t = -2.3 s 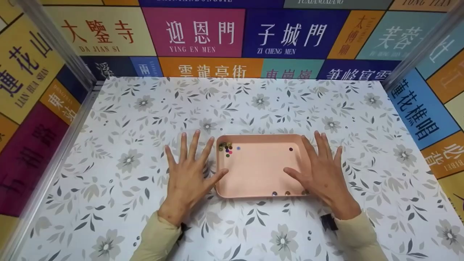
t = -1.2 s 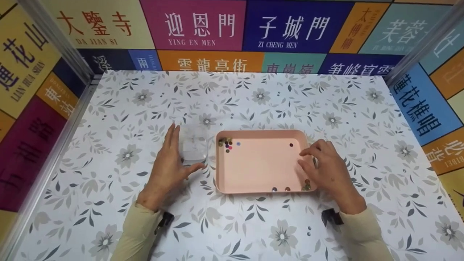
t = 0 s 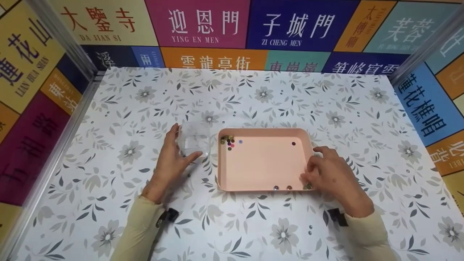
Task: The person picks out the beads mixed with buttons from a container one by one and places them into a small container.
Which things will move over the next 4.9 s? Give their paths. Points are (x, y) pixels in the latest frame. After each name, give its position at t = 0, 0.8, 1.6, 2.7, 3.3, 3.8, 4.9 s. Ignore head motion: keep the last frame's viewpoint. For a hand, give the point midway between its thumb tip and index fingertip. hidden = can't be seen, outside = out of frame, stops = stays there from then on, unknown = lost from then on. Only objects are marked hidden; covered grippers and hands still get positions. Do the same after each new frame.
small pale bead: hidden hidden hidden hidden hidden (302, 165) (295, 151)
left hand: (194, 135) (198, 131) (198, 133) (199, 133) (199, 133) (200, 134) (205, 136)
right hand: (311, 172) (309, 176) (308, 174) (311, 173) (310, 170) (308, 162) (301, 148)

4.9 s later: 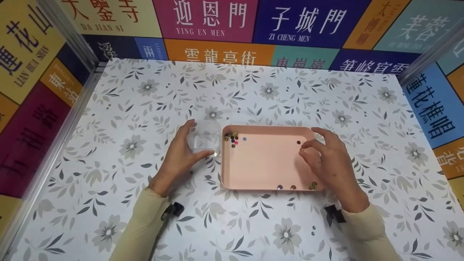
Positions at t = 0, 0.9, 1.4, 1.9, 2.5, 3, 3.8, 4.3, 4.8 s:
small pale bead: (301, 151) (287, 145) (281, 144) (277, 143) (271, 144) (264, 142) (258, 140) (252, 141) (247, 140)
right hand: (307, 148) (292, 143) (286, 141) (281, 141) (275, 141) (267, 140) (262, 139) (256, 139) (251, 139)

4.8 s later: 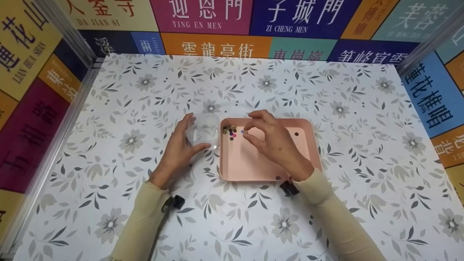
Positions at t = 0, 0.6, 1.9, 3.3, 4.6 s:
small pale bead: (245, 132) (239, 131) (225, 131) (217, 132) hidden
right hand: (249, 131) (243, 129) (229, 128) (220, 130) (218, 132)

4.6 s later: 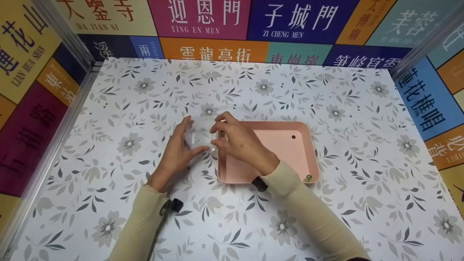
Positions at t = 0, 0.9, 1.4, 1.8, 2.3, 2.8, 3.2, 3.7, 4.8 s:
right hand: (216, 135) (219, 132) (226, 133) (253, 134) (286, 141) (293, 160) (297, 160) (309, 167) (315, 175)

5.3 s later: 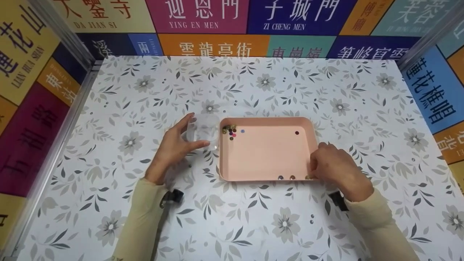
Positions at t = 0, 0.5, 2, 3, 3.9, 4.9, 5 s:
small green bead: hidden hidden (303, 145) (296, 140) (286, 138) (275, 138) (274, 138)
right hand: (317, 172) (316, 172) (308, 144) (302, 138) (291, 136) (279, 136) (278, 136)

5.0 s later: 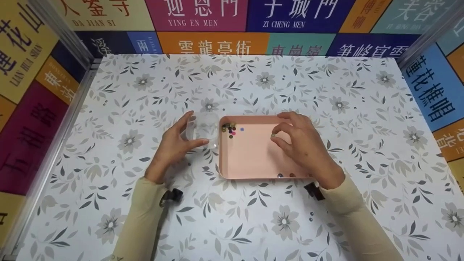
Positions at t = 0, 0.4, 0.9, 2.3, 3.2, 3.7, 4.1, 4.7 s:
small green bead: (273, 136) (267, 136) (263, 134) (257, 132) (245, 134) (239, 136) (236, 136) (232, 137)
right hand: (277, 134) (271, 134) (268, 133) (260, 131) (249, 133) (243, 134) (239, 135) (235, 136)

